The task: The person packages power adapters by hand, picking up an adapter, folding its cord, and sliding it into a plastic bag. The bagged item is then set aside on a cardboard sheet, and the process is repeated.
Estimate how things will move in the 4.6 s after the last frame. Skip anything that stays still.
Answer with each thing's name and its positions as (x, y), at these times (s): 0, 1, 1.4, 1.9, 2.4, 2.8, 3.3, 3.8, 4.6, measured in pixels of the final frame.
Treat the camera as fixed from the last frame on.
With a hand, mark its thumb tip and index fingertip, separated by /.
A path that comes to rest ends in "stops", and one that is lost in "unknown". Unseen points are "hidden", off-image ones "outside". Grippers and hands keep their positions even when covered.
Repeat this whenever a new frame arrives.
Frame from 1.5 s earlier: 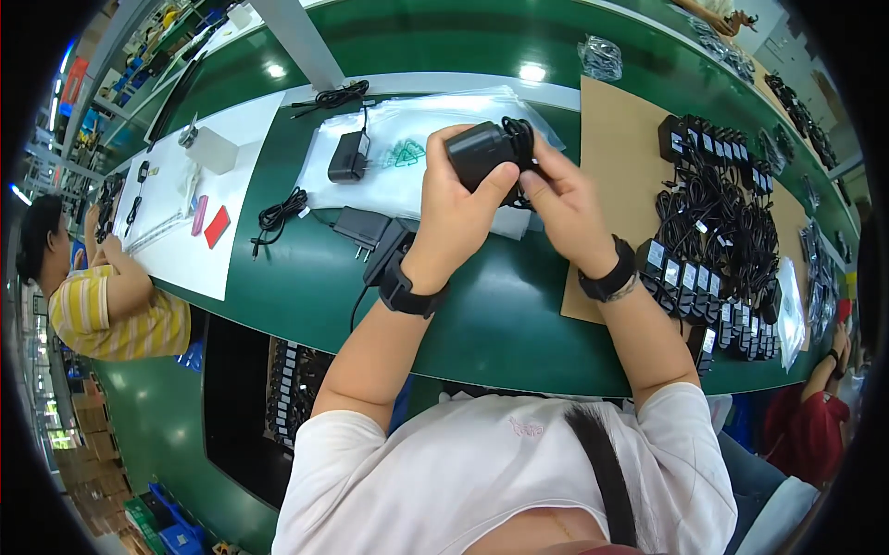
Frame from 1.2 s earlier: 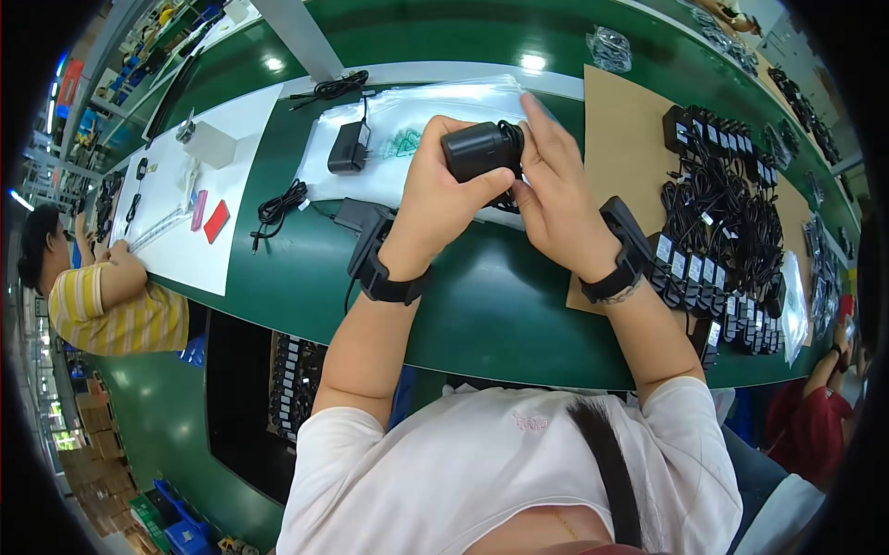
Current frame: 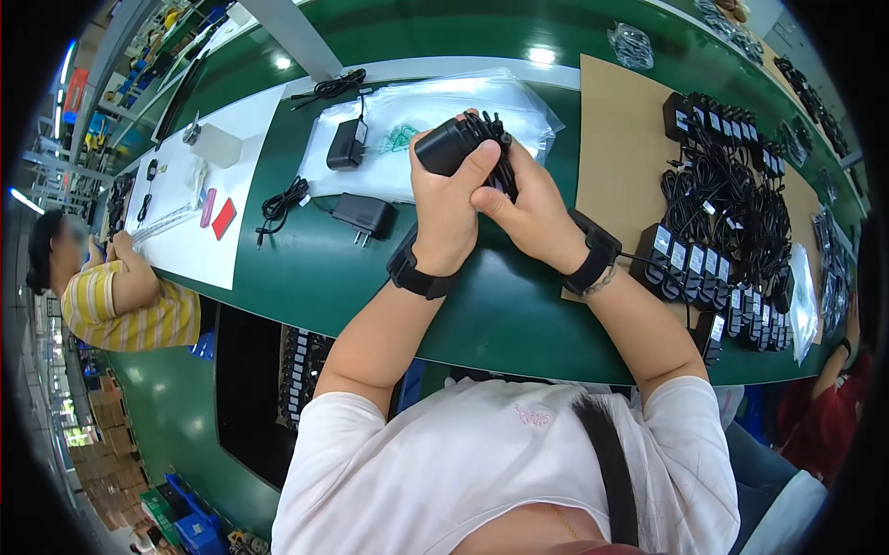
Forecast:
black power adapter with cord: (461, 144) (640, 68) (526, 115) (464, 171) (450, 132) (480, 95) (472, 97) (455, 119) (418, 131)
clear plastic bag: hidden (413, 181) (490, 196) (455, 185) (451, 100) (485, 90) (490, 105) (478, 126) (459, 113)
left hand: (490, 146)/(458, 128) (410, 136)/(406, 145) (497, 172)/(462, 176) (446, 125)/(442, 148) (524, 156)/(508, 160) (491, 113)/(454, 104) (495, 132)/(497, 127) (476, 130)/(486, 128) (456, 134)/(457, 118)
right hand: (480, 177)/(483, 129) (652, 74)/(622, 88) (554, 108)/(526, 126) (482, 190)/(492, 152) (486, 143)/(486, 128) (507, 109)/(502, 95) (500, 113)/(505, 87) (489, 129)/(488, 117) (529, 99)/(527, 88)

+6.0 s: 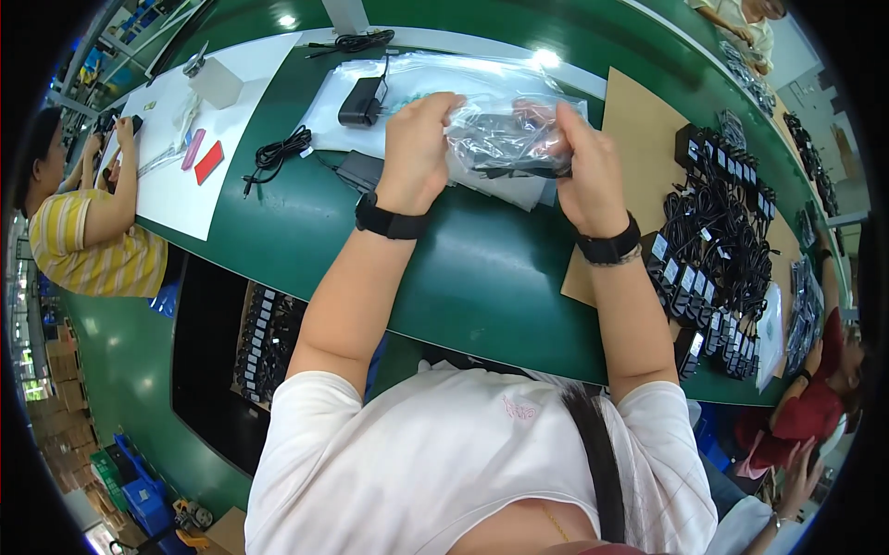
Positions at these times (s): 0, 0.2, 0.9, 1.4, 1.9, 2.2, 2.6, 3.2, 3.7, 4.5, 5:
black power adapter with cord: (508, 146) (524, 129) (499, 136) (558, 17) (603, 34) (719, 114) stops
clear plastic bag: (511, 139) (522, 124) (508, 133) (558, 17) (603, 34) (719, 114) stops
black power adapter with cord: (654, 251) (654, 251) (654, 251) (654, 251) (654, 251) (654, 251) (666, 231) (754, 163) outside (524, 113) (506, 124)
left hand: (445, 85)/(458, 102) (461, 85)/(462, 87) (478, 95)/(461, 118) (423, 77)/(429, 86) (434, 92)/(428, 112) (453, 85)/(449, 105) (593, 212)/(612, 165) unknown
right hand: (555, 111)/(522, 119) (569, 111)/(540, 106) (589, 95)/(592, 64) (572, 20)/(563, 10) (619, 48)/(625, 42) (653, 258)/(654, 214) (667, 228)/(675, 204) (738, 169)/(746, 150) (596, 237)/(614, 137) (570, 136)/(565, 105) (558, 128)/(518, 139)

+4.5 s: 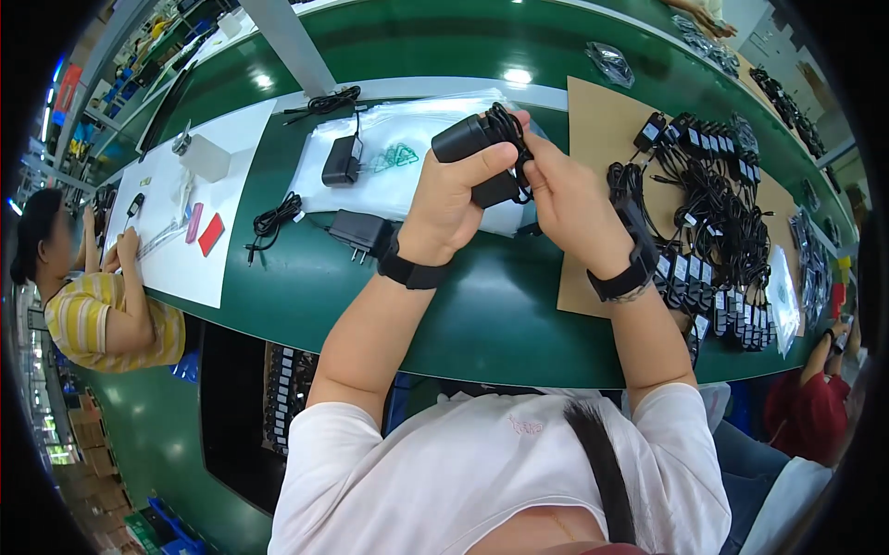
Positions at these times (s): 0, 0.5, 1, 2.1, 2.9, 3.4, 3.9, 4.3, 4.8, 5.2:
black power adapter with cord: (479, 150) (469, 162) (485, 158) (650, 91) (597, 106) (573, 129) (580, 176) (626, 174) (571, 219) (585, 193)
clear plastic bag: hidden hidden hidden (464, 173) (426, 209) (500, 241) (535, 234) (548, 236) (549, 209) (545, 130)
left hand: (508, 144)/(511, 115) (503, 170)/(489, 128) (501, 152)/(502, 136) (470, 172)/(453, 174) (414, 178)/(413, 185) (508, 199)/(481, 198) (535, 208)/(521, 198) (546, 216)/(536, 224) (532, 155)/(539, 171) (571, 201)/(559, 193)
right hand: (529, 160)/(520, 131) (522, 153)/(486, 172) (528, 160)/(514, 136) (663, 101)/(647, 83) (621, 114)/(609, 90) (588, 135)/(576, 128) (612, 174)/(587, 168) (641, 188)/(635, 176) (575, 230)/(591, 192) (578, 184)/(576, 167)

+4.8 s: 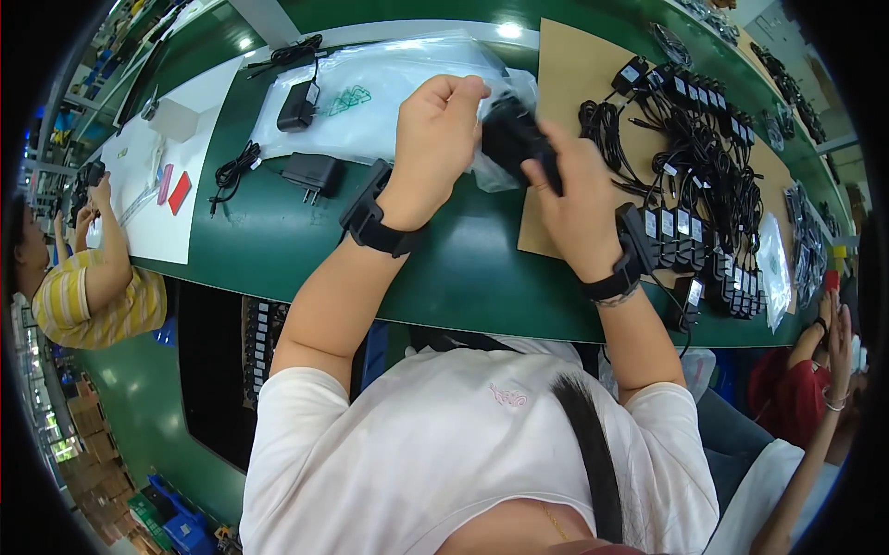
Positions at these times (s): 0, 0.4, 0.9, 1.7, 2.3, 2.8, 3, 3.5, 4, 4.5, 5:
black power adapter with cord: (518, 143) (536, 119) (480, 81) (490, 53) (435, 88) (430, 105) (412, 99) (391, 90) (400, 92) (472, 120) (465, 136)
clear plastic bag: (500, 139) (497, 58) (485, 58) (501, 60) (450, 90) (447, 112) (435, 106) (433, 75) (439, 76) (483, 88) (469, 122)
left hand: (479, 81)/(489, 99) (526, 130)/(514, 122) (542, 119)/(532, 108) (488, 104)/(484, 113) (444, 82)/(450, 69) (450, 108)/(453, 95) (435, 101)/(436, 89) (405, 89)/(401, 74) (413, 93)/(402, 72) (441, 91)/(433, 74) (465, 118)/(465, 117)
right hand: (531, 162)/(548, 120) (536, 114)/(538, 99) (515, 108)/(508, 83) (517, 61)/(519, 49) (466, 102)/(479, 58) (461, 132)/(458, 72) (459, 119)/(465, 57) (509, 86)/(516, 64) (484, 79)/(477, 74) (506, 68)/(488, 70) (473, 100)/(468, 98)

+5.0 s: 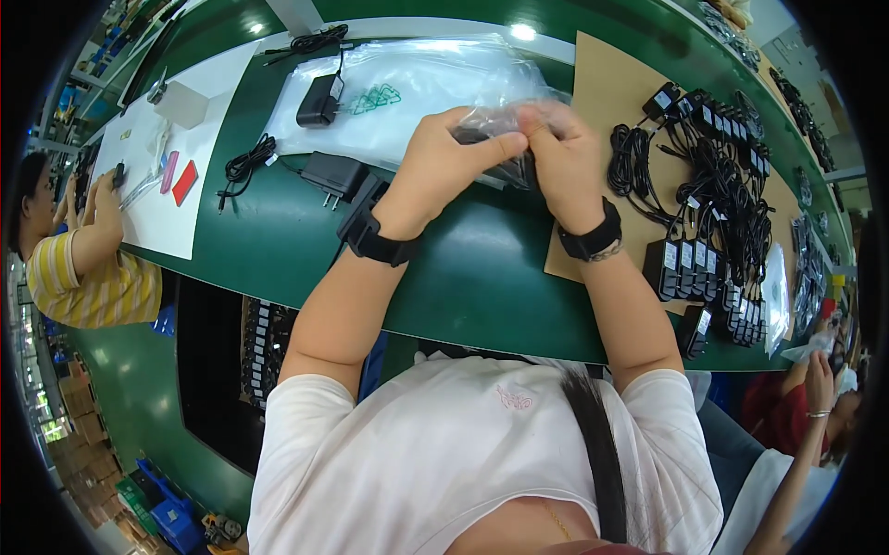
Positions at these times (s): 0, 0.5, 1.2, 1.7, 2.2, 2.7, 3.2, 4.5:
black power adapter with cord: (500, 150) (517, 153) (504, 141) (544, 18) (582, 8) stops
clear plastic bag: (507, 136) (528, 130) (509, 137) (535, 18) (582, 8) stops
black power adapter with cord: (661, 101) (661, 101) (661, 101) (661, 101) (661, 101) (661, 99) (741, 127) (521, 125)
left hand: (510, 136)/(507, 133) (517, 137)/(510, 143) (464, 91)/(449, 114) (402, 70)/(397, 73) (400, 83)/(391, 90) (454, 93)/(442, 96) (714, 17)/(713, 27) (544, 142)/(530, 122)
right hand: (518, 116)/(511, 112) (558, 89)/(548, 92) (537, 115)/(521, 85) (546, 17)/(526, 4) outside (649, 95)/(654, 81) (667, 141)/outside (550, 163)/(556, 113)

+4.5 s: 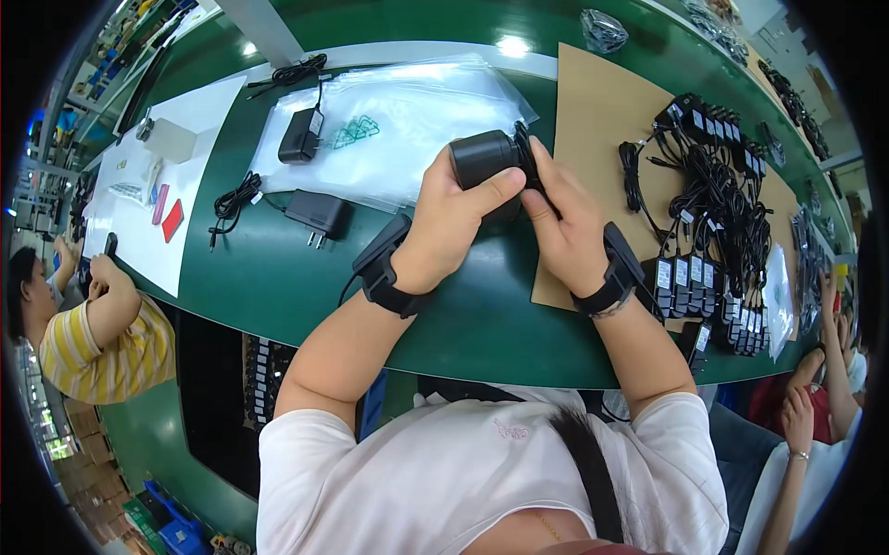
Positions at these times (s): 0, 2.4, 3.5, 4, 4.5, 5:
black power adapter with cord: (490, 161) (598, 138) (474, 162) (457, 115) (439, 136) (419, 133)
clear plastic bag: hidden (403, 164) (443, 152) (479, 85) (485, 117) (482, 124)
left hand: (519, 173)/(505, 151) (411, 152)/(396, 164) (521, 167)/(503, 172) (539, 172)/(519, 178) (440, 82)/(436, 56) (468, 131)/(475, 114)
right hand: (528, 193)/(531, 139) (594, 133)/(576, 138) (501, 185)/(507, 161) (500, 112)/(491, 94) (472, 125)/(473, 100) (478, 130)/(476, 110)

